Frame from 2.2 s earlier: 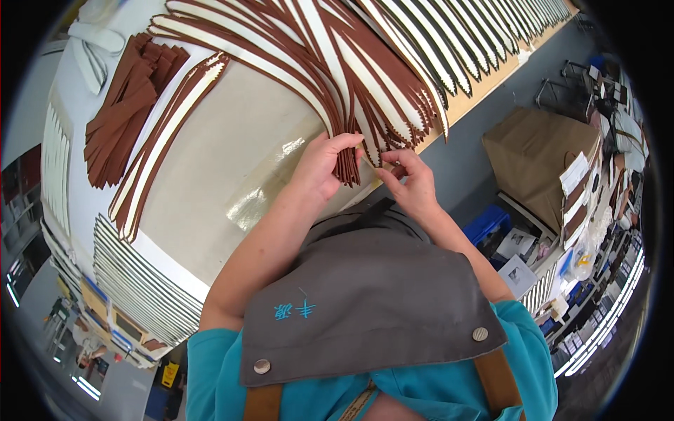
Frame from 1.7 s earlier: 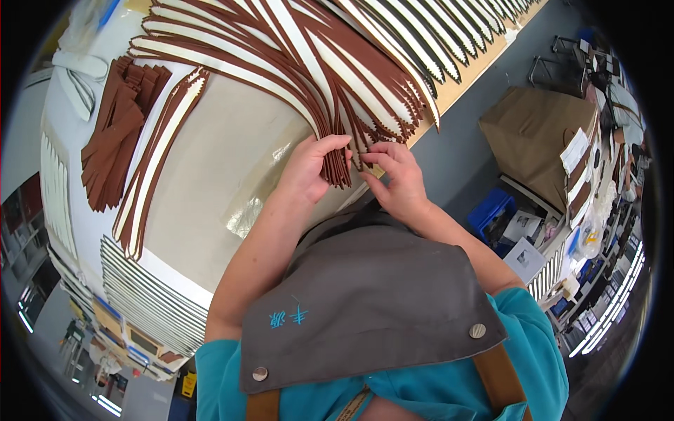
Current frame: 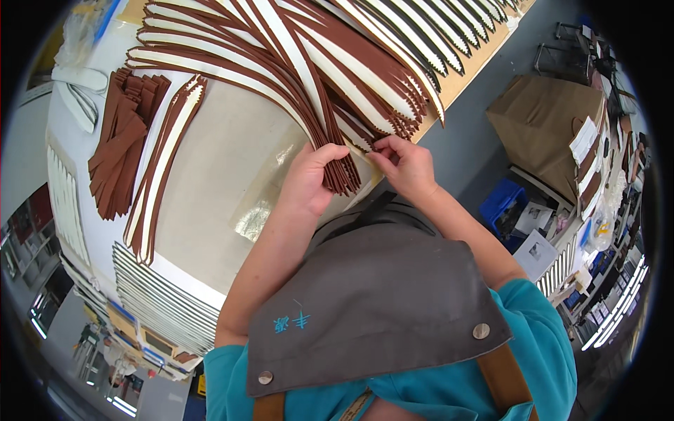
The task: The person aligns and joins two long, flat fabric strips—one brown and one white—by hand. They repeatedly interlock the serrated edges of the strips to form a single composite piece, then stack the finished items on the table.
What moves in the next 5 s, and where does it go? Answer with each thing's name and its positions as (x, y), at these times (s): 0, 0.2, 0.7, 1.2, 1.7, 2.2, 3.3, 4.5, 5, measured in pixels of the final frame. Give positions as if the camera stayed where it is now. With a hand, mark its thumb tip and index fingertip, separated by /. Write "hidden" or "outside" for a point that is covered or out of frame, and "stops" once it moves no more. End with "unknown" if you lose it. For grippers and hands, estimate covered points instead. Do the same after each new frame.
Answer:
bundle of brown and white strips: (295, 82) (295, 80) (293, 74) (301, 76) (293, 69) (301, 71) (291, 72) (297, 71) (294, 66)
left hand: (341, 142)/(342, 135) (340, 143)/(339, 131) (332, 135)/(335, 130) (343, 130)/(347, 127) (346, 130)/(348, 131) (346, 127)/(350, 128) (307, 141)/(318, 140) (336, 134)/(344, 129) (335, 126)/(343, 118)
right hand: (373, 154)/(379, 150) (364, 164)/(371, 165) (398, 140)/(406, 142) (392, 143)/(400, 139) (379, 151)/(377, 141) (372, 151)/(363, 136) (352, 174)/(355, 162) (365, 130)/(368, 129) (378, 139)/(384, 135)

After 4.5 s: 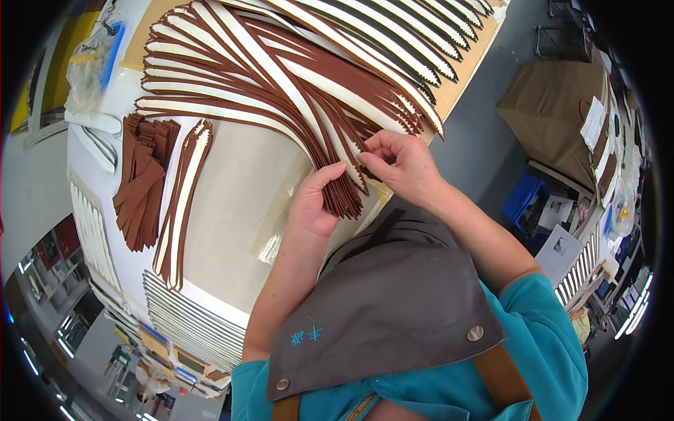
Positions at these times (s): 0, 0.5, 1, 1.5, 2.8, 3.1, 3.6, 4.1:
left hand: (337, 163)/(345, 156) (334, 156)/(342, 147) (336, 156)/(344, 147) (333, 156)/(345, 149) (324, 153)/(343, 143) (325, 159)/(342, 149) (330, 159)/(344, 147) (313, 167)/(333, 148)
right hand: (363, 157)/(367, 155) (376, 165)/(382, 159) (403, 136)/(405, 124) (370, 171)/(370, 161) (386, 168)/(389, 134) (401, 141)/(401, 128) (394, 147)/(390, 139) (394, 141)/(393, 124)

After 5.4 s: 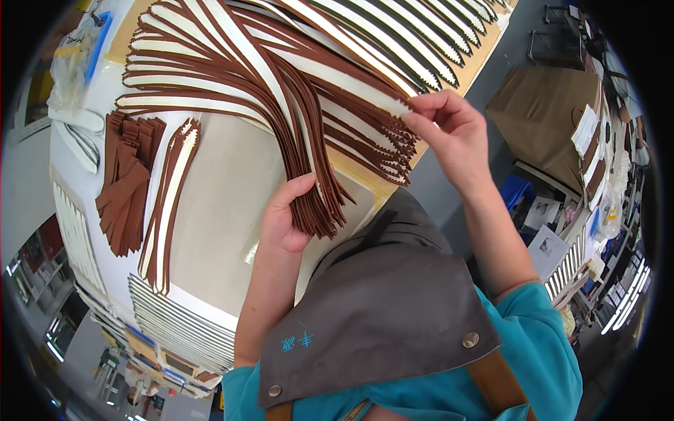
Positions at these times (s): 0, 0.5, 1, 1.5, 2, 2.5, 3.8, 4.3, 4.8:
bundle of brown and white strips: (279, 103) (279, 107) (280, 113) (282, 115) (279, 116) (277, 109) (257, 110) (267, 118) (263, 116)
left hand: (300, 180)/(323, 160) (303, 179)/(327, 164) (296, 185)/(318, 170) (296, 183)/(318, 167) (294, 183)/(317, 170) (291, 184)/(315, 172) (271, 199)/(291, 167) (295, 193)/(314, 172) (285, 198)/(307, 167)
right hand: (405, 121)/(409, 109) (362, 195)/(354, 166) (391, 156)/(388, 152) (388, 161)/(389, 154) (390, 159)/(389, 155) (362, 167)/(357, 139) (374, 146)/(376, 135) (339, 185)/(337, 169) (381, 146)/(379, 122)

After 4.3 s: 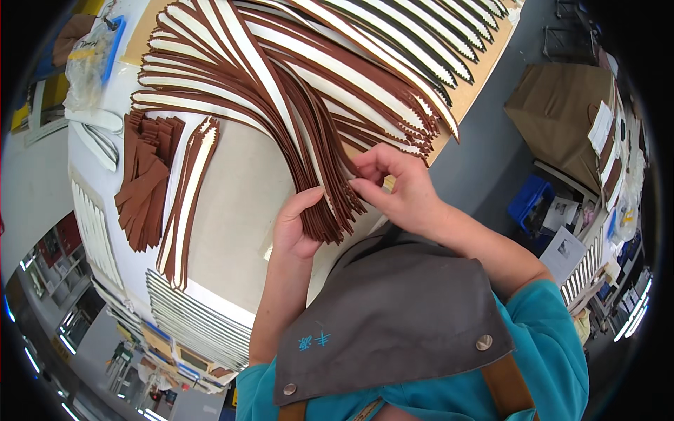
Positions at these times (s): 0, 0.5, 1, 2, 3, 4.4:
bundle of brown and white strips: (284, 116) (280, 114) (278, 114) (280, 114) (291, 111) (283, 93)
right hand: (356, 181)/(353, 165) (398, 142)/(395, 118) (403, 125)/(408, 96) (398, 125)/(399, 103) (410, 158)/(393, 134) (388, 85)/(398, 68)

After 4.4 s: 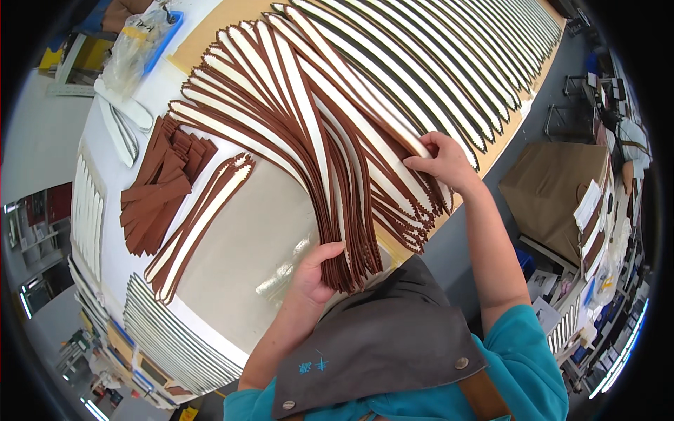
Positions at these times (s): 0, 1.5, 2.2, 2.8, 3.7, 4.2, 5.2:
bundle of brown and white strips: (321, 153) (314, 145) (320, 170) (303, 178) (319, 186) (318, 178) (298, 167)
left hand: (336, 246)/(353, 230) (385, 234)/(367, 213) (364, 248)/(364, 224) (326, 268)/(332, 251) (317, 248)/(337, 235) (340, 266)/(342, 239) (269, 195)/(337, 167)
right hand: (409, 165)/(419, 151) (336, 210)/(345, 187) (341, 182)/(321, 208) (332, 180)/(303, 198) (357, 249)/(331, 227) (342, 224)/(329, 220) (349, 247)/(348, 182)

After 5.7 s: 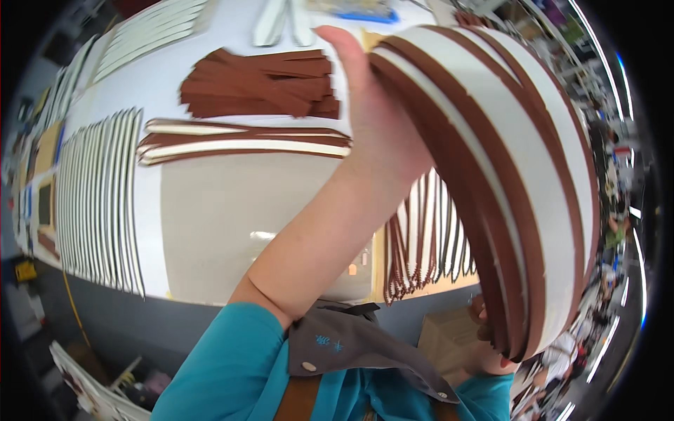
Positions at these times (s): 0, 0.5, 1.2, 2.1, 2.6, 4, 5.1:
bundle of brown and white strips: (505, 137) (240, 251) (240, 146) (246, 142) (246, 141) (251, 145) (262, 139)
left hand: (322, 45)/(435, 26) (138, 240)/(151, 208) (172, 169)/(182, 172) (236, 130)/(233, 119) (270, 111)/(269, 110) (255, 168)/(254, 158) (246, 176)/(240, 166)
right hand: (483, 345)/(540, 245) (349, 307)/(320, 261) (333, 156)/(315, 126) (331, 142)/(324, 118) (330, 142)/(323, 117) (339, 155)/(339, 119) (423, 216)/(425, 207)

